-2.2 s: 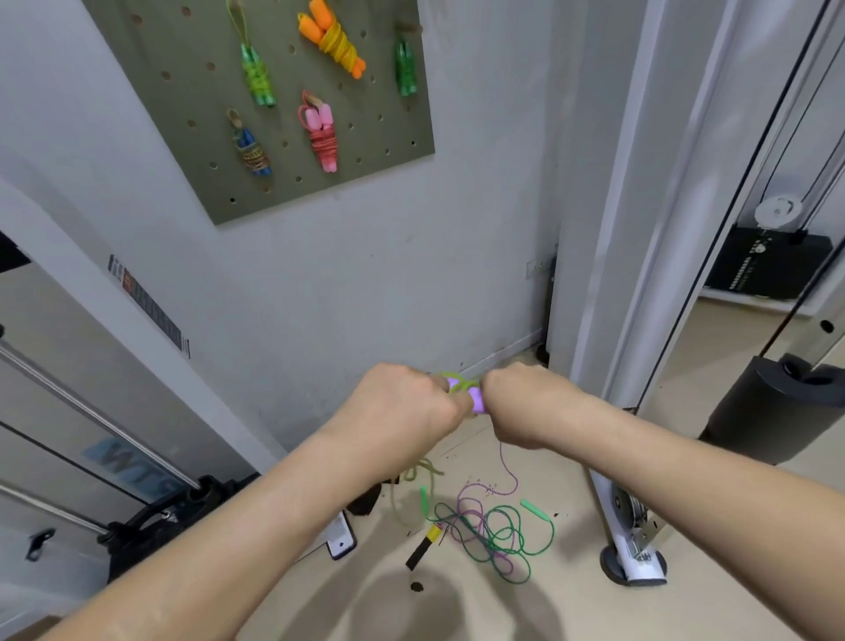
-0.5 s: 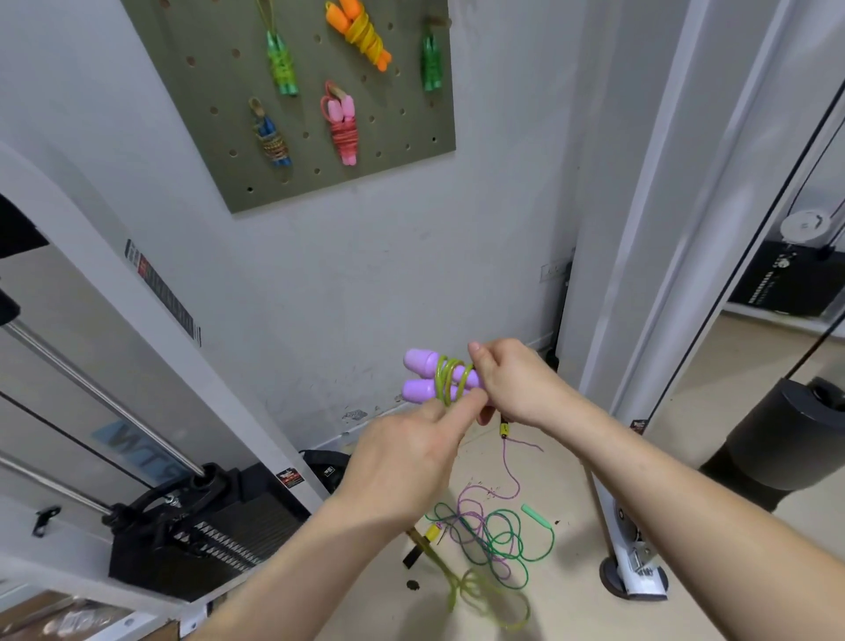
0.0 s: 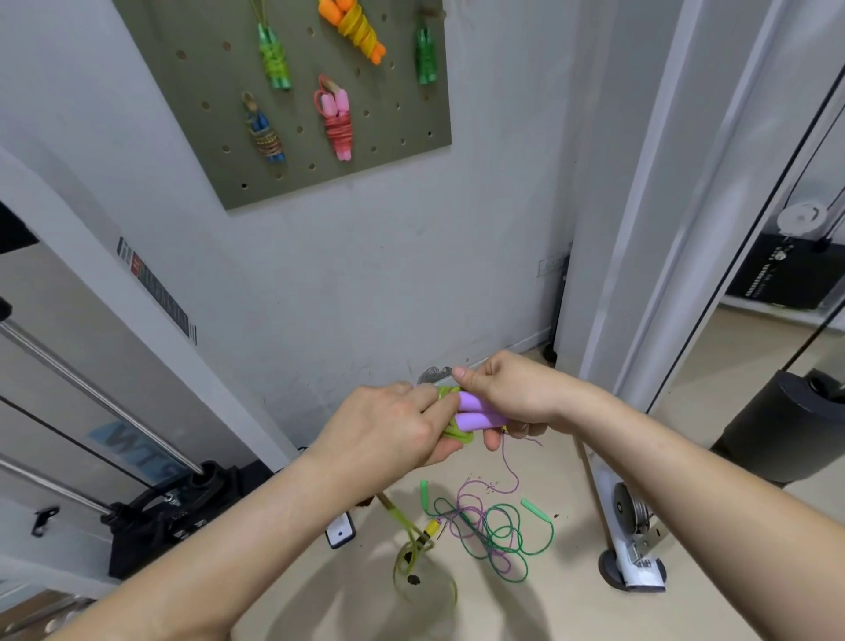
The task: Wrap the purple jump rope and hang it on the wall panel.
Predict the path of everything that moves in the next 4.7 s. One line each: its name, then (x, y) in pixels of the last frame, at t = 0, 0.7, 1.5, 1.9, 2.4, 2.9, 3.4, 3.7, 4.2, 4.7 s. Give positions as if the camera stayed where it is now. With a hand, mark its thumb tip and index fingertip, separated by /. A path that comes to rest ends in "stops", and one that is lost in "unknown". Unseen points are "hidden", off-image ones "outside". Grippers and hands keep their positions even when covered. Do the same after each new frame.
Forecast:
purple-handled jump rope with olive cord: (462, 414) (468, 444) (422, 434) (413, 404) (417, 395) (405, 370) (435, 395) (418, 468) (427, 445) (444, 353)
left hand: (461, 435)/(442, 408) (460, 454)/(471, 434) (441, 382)/(446, 386) (422, 358)/(420, 378) (431, 412)/(430, 415) (404, 412)/(413, 413) (444, 450)/(420, 445) (435, 416)/(430, 407) (435, 362)/(415, 406) (442, 422)/(462, 447)
right hand: (448, 364)/(467, 415) (461, 397)/(479, 424) (424, 336)/(469, 393) (436, 323)/(452, 382) (448, 332)/(459, 373) (434, 334)/(447, 361) (445, 359)/(462, 380) (423, 400)/(457, 427) (426, 343)/(447, 370) (493, 300)/(488, 316)

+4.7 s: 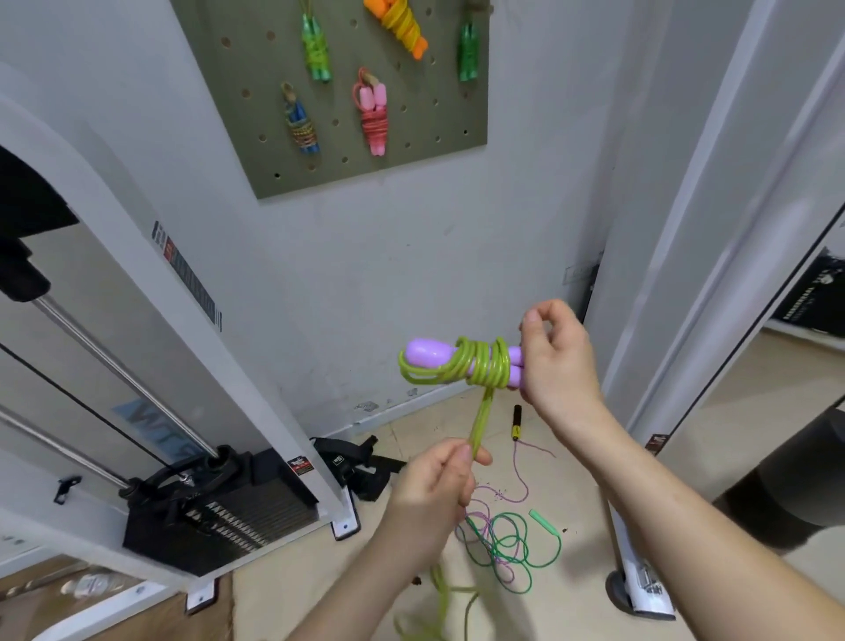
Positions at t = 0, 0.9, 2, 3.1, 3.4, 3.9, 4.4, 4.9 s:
purple-handled jump rope with olive cord: (473, 363) (475, 489) (464, 425) (484, 425) (490, 393) (490, 459) (500, 409) (500, 390)
left hand: (465, 436)/(485, 463) (463, 423)/(453, 442) (412, 543)/(435, 505) (476, 415)/(472, 414) (479, 446)/(483, 419) (472, 471)/(432, 449) (456, 353)/(469, 390) (482, 489)/(469, 470)
right hand: (528, 312)/(522, 329) (484, 428)/(491, 429) (503, 370)/(507, 376) (528, 370)/(523, 389) (556, 360)/(544, 371) (523, 395)/(522, 404) (572, 336)/(563, 359) (581, 351)/(569, 361)

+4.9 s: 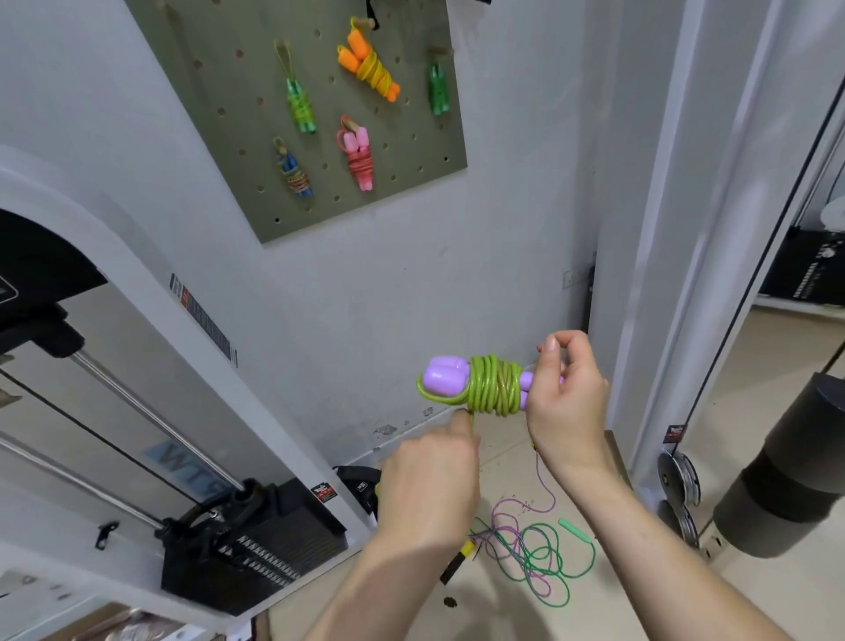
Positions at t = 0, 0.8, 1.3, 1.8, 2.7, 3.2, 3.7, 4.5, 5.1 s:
purple-handled jump rope with olive cord: (485, 385) (472, 441) (447, 429) (394, 357) (325, 332) (315, 322) (329, 343) (329, 328) (316, 326)
left hand: (479, 478)/(465, 460) (457, 472)/(467, 421) (426, 443)/(438, 381) (346, 442)/(355, 414) (305, 353)/(310, 322) (291, 304)/(282, 305) (291, 312)/(294, 302) (298, 297)/(295, 290) (287, 291)/(302, 276)
right hand: (550, 340)/(541, 351) (506, 377)/(507, 393) (404, 406)/(408, 406) (378, 340)/(400, 351) (299, 347)/(338, 334) (296, 332)/(313, 314) (318, 320)/(325, 335) (319, 309)/(328, 312) (317, 303)/(309, 315)

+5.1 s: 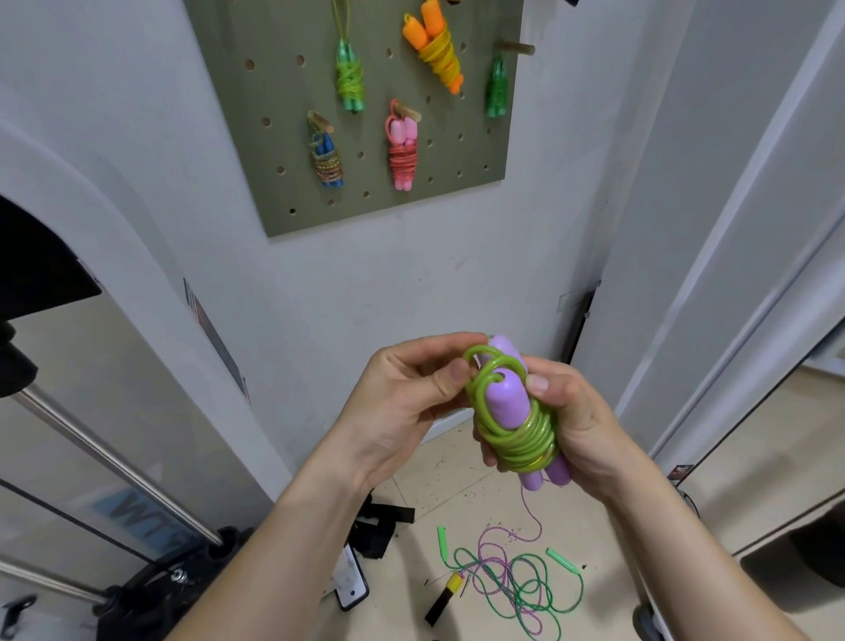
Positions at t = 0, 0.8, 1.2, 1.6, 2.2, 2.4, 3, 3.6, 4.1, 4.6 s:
purple-handled jump rope with olive cord: (516, 420) (523, 436) (528, 460) (475, 455) (530, 409) (538, 396) (493, 270) (484, 136) (332, 35) outside
left hand: (476, 364)/(495, 342) (504, 408)/(488, 404) (492, 414)/(460, 436) (429, 393)/(423, 383) (389, 353)/(391, 338) (397, 336)/(407, 322) (459, 190)/(456, 173) (443, 58)/(450, 64) outside outside
right hand: (518, 385)/(467, 388) (520, 413)/(471, 410) (534, 394)/(463, 446) (460, 461)/(464, 423) (413, 404)/(403, 388) (433, 397)/(420, 386) (461, 224)/(468, 216) (447, 58)/(454, 89) outside outside

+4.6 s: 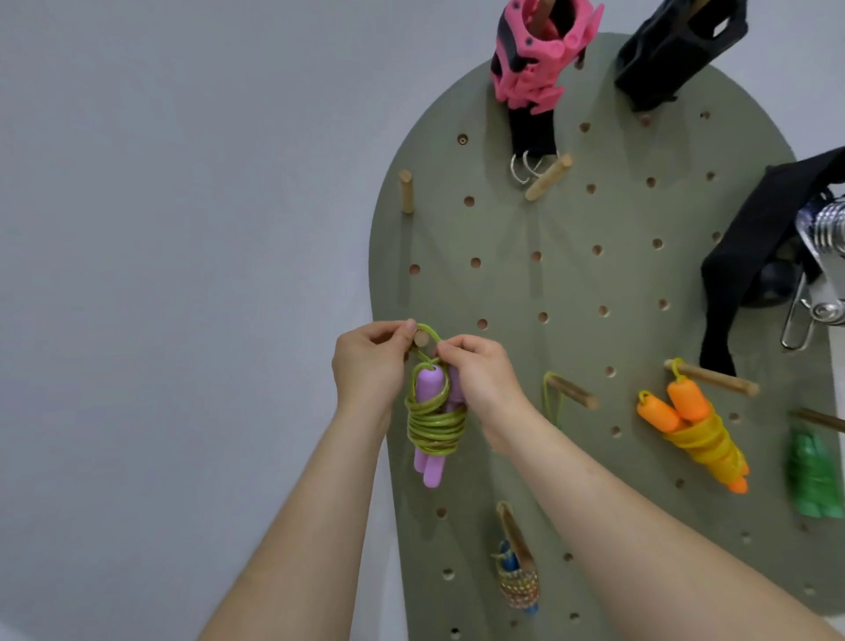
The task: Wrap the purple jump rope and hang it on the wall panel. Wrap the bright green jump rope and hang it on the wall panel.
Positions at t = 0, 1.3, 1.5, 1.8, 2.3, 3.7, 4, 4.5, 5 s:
left hand: (411, 322)/(415, 325) outside outside unknown
right hand: (439, 346)/(435, 360) outside outside unknown

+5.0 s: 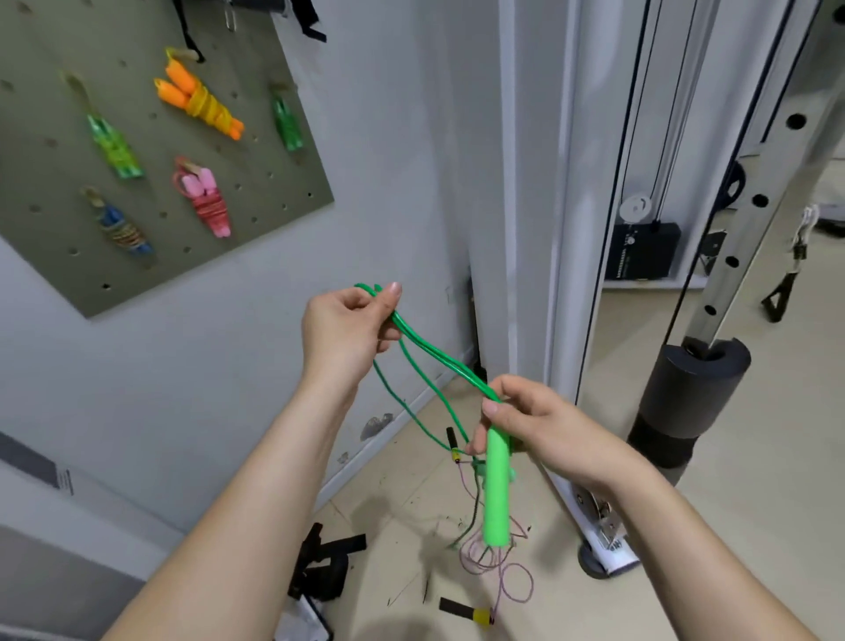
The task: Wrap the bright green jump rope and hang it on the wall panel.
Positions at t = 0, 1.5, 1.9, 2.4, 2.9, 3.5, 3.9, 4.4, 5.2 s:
bright green jump rope: (482, 416) (463, 439) (467, 463) (480, 446) (501, 387) (474, 419) (449, 454) (495, 344) (487, 406)
left hand: (390, 280)/(391, 317) (448, 425)/(455, 398) (471, 371)/(470, 404) (481, 363)/(437, 400) (450, 428)/(471, 396) (484, 425)/(478, 384) (466, 446)/(467, 422) (477, 371)/(488, 387) (495, 398)/(495, 380)
right hand: (480, 403)/(485, 415) (441, 417)/(419, 423) (440, 446)/(431, 453) (463, 434)/(444, 460) (480, 423)/(489, 414) (450, 434)/(475, 409) (459, 467)/(483, 448) (505, 374)/(531, 375) (509, 413)/(511, 376)

